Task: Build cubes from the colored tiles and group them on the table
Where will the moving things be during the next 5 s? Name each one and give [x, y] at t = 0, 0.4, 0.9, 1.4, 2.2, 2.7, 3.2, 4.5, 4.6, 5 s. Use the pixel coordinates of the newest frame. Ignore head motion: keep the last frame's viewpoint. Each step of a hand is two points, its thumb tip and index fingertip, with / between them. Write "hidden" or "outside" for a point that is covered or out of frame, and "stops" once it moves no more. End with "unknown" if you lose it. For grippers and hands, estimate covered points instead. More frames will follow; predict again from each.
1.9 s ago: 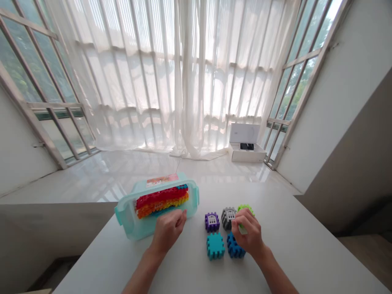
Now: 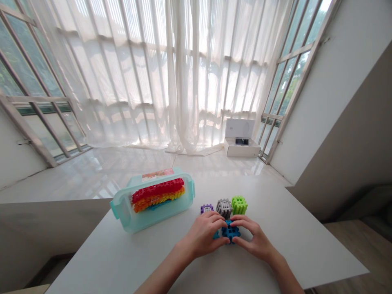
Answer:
dark blue tile cube: [231, 235] [231, 235] [231, 234] [232, 235] [231, 234] [231, 233] [232, 233] [278, 194] [277, 192] [273, 187]
left hand: [230, 243]/[229, 230] [229, 244]/[228, 232] [230, 247]/[229, 233] [230, 246]/[229, 233] [197, 211]/[196, 208] [190, 207]/[187, 208] [189, 208]/[186, 210] stops
right hand: [234, 239]/[231, 228] [235, 242]/[232, 229] [235, 243]/[233, 224] [237, 243]/[233, 222] [234, 245]/[236, 230] [229, 243]/[234, 230] [231, 241]/[234, 228] [275, 198]/[281, 191] [274, 195]/[279, 188] [270, 191]/[276, 184]

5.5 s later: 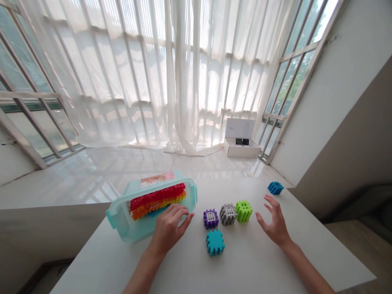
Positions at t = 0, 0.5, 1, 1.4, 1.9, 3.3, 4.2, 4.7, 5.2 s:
lime green tile cube: [244, 212] [244, 212] [243, 211] [253, 201] [261, 191] [263, 188] stops
right hand: [258, 211]/[264, 197] [241, 220]/[245, 206] [242, 218]/[244, 205] [252, 207]/[255, 195] [259, 196]/[263, 185] [260, 193]/[266, 181] [229, 227]/[238, 206] [227, 223]/[237, 203] [228, 220]/[235, 205]

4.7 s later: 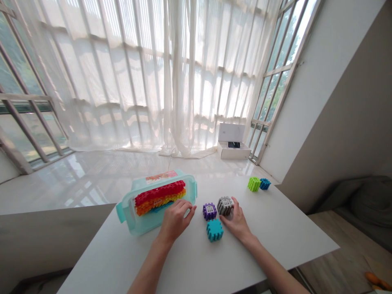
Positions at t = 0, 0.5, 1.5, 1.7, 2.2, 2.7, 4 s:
gray tile cube: [225, 206] [226, 204] [241, 189] [242, 186] stops
right hand: [223, 216]/[231, 198] [225, 213]/[230, 200] [240, 195]/[246, 187] [241, 192]/[247, 185] [241, 193]/[249, 186] [238, 225]/[239, 222] [210, 239]/[223, 218]

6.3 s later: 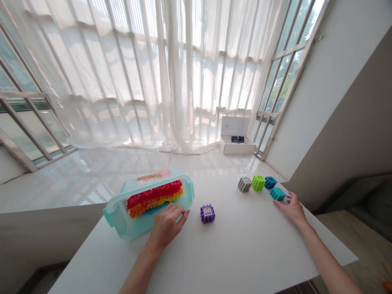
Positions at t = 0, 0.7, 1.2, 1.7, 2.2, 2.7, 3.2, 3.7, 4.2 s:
purple tile cube: [208, 214] [208, 214] [208, 213] [209, 213] [240, 209] [264, 202] [266, 201] [266, 197] [266, 198]
left hand: [187, 212]/[184, 217] [189, 212]/[185, 219] [189, 211]/[185, 219] [188, 211]/[184, 219] [189, 212]/[184, 220] [189, 212]/[185, 220] [190, 213]/[186, 219] [188, 211]/[184, 219] [164, 194]/[163, 189]

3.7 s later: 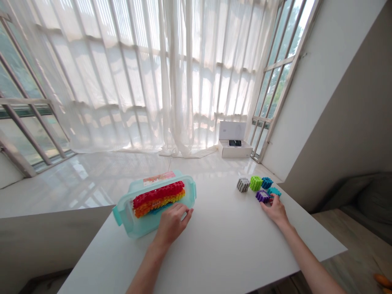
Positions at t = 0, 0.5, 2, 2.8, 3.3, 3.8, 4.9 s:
red tile: hidden hidden hidden [188, 193] [215, 216] [217, 216] [213, 217]
left hand: [191, 210]/[187, 217] [167, 193]/[166, 189] [175, 193]/[178, 187] [179, 201]/[185, 196] [208, 214]/[211, 216] [208, 232]/[210, 215] [208, 229]/[209, 225]
right hand: [261, 201]/[268, 194] [246, 201]/[250, 193] [214, 237]/[209, 222] [211, 216]/[210, 212] [219, 225]/[208, 213] [220, 227]/[212, 213] [215, 230]/[209, 218]

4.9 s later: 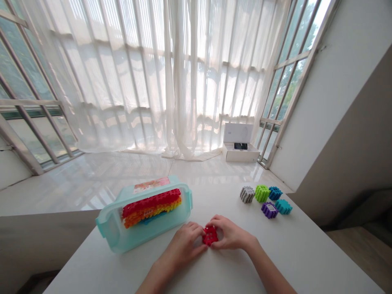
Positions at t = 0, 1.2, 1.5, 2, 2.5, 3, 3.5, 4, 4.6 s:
red tile: hidden hidden hidden hidden hidden [205, 226] [210, 234] [211, 235] [211, 237]
left hand: [205, 246]/[206, 241] [205, 242]/[205, 240] [205, 242]/[206, 241] [164, 206]/[165, 199] [162, 208]/[166, 198] [200, 236]/[208, 233] [210, 245]/[210, 230] [206, 251]/[207, 234] [207, 246]/[206, 241]
right hand: [213, 248]/[206, 233] [215, 247]/[209, 233] [215, 246]/[208, 232] [212, 234]/[209, 221] [212, 224]/[210, 220] [207, 233]/[207, 221] [216, 243]/[211, 226] [217, 245]/[213, 230] [215, 249]/[210, 236]

